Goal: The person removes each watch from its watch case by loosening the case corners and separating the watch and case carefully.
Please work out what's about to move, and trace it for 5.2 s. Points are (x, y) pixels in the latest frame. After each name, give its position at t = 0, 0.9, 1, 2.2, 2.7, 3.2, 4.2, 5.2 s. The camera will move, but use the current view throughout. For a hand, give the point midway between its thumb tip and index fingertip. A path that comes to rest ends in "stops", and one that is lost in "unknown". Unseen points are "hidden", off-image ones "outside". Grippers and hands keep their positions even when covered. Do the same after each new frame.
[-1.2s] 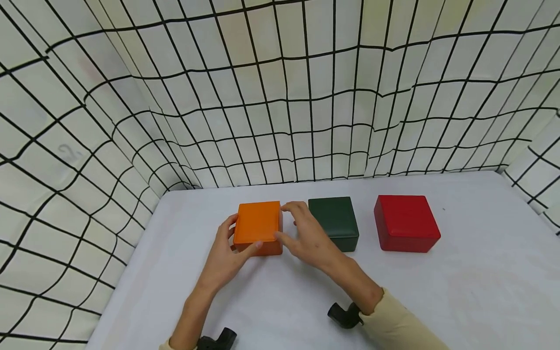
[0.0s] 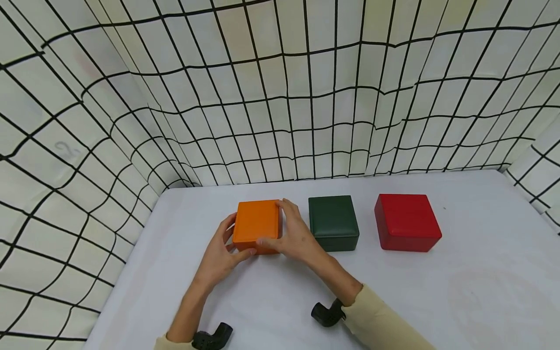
right hand: (257, 220) (256, 221) (258, 220) (258, 214) (255, 208) (252, 206) (252, 199) (253, 191)

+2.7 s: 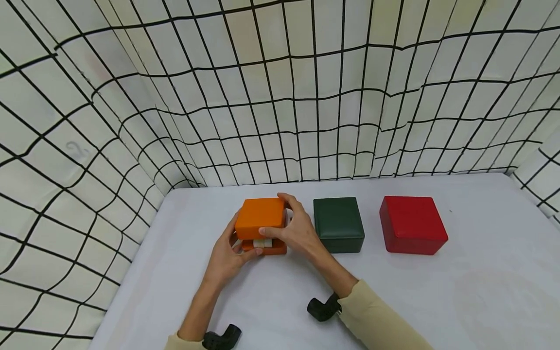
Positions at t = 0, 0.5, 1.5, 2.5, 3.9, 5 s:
right hand: (260, 209) (258, 207) (257, 200) (258, 192) (252, 195) (258, 179)

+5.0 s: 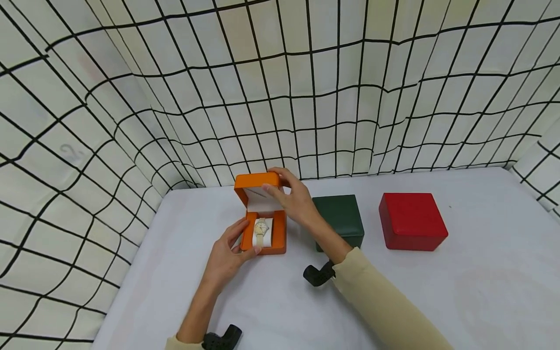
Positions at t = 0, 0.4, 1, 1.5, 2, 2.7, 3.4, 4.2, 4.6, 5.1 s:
right hand: (256, 178) (258, 179) (262, 189) (256, 212) (252, 222) (248, 230) stops

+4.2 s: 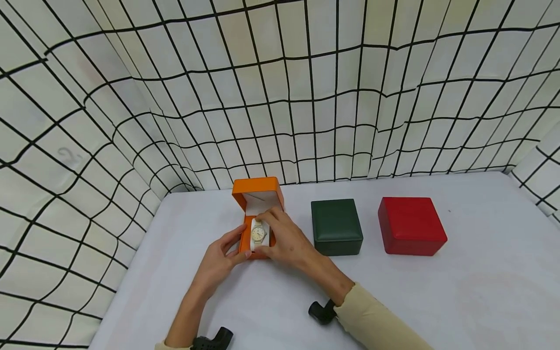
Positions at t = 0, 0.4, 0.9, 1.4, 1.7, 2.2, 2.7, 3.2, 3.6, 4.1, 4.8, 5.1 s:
left hand: (239, 237) (239, 238) (238, 238) (238, 237) (230, 233) (236, 225) (242, 227) (243, 230) (242, 231) (242, 233) (245, 228) (245, 227)

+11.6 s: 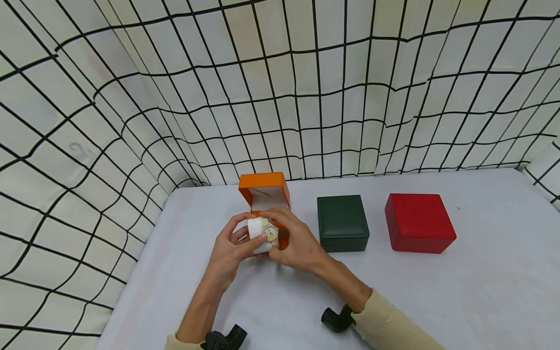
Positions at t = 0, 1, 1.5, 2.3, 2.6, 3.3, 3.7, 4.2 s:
white watch cushion: (260, 235) (259, 235) (261, 235) (260, 236) (259, 236) (259, 234) (256, 230) (252, 226)
left hand: (249, 225) (250, 225) (251, 224) (249, 222) (249, 222) (248, 222) (243, 218) (238, 214)
right hand: (254, 231) (255, 226) (256, 220) (256, 221) (256, 222) (260, 223) (263, 218) (261, 228)

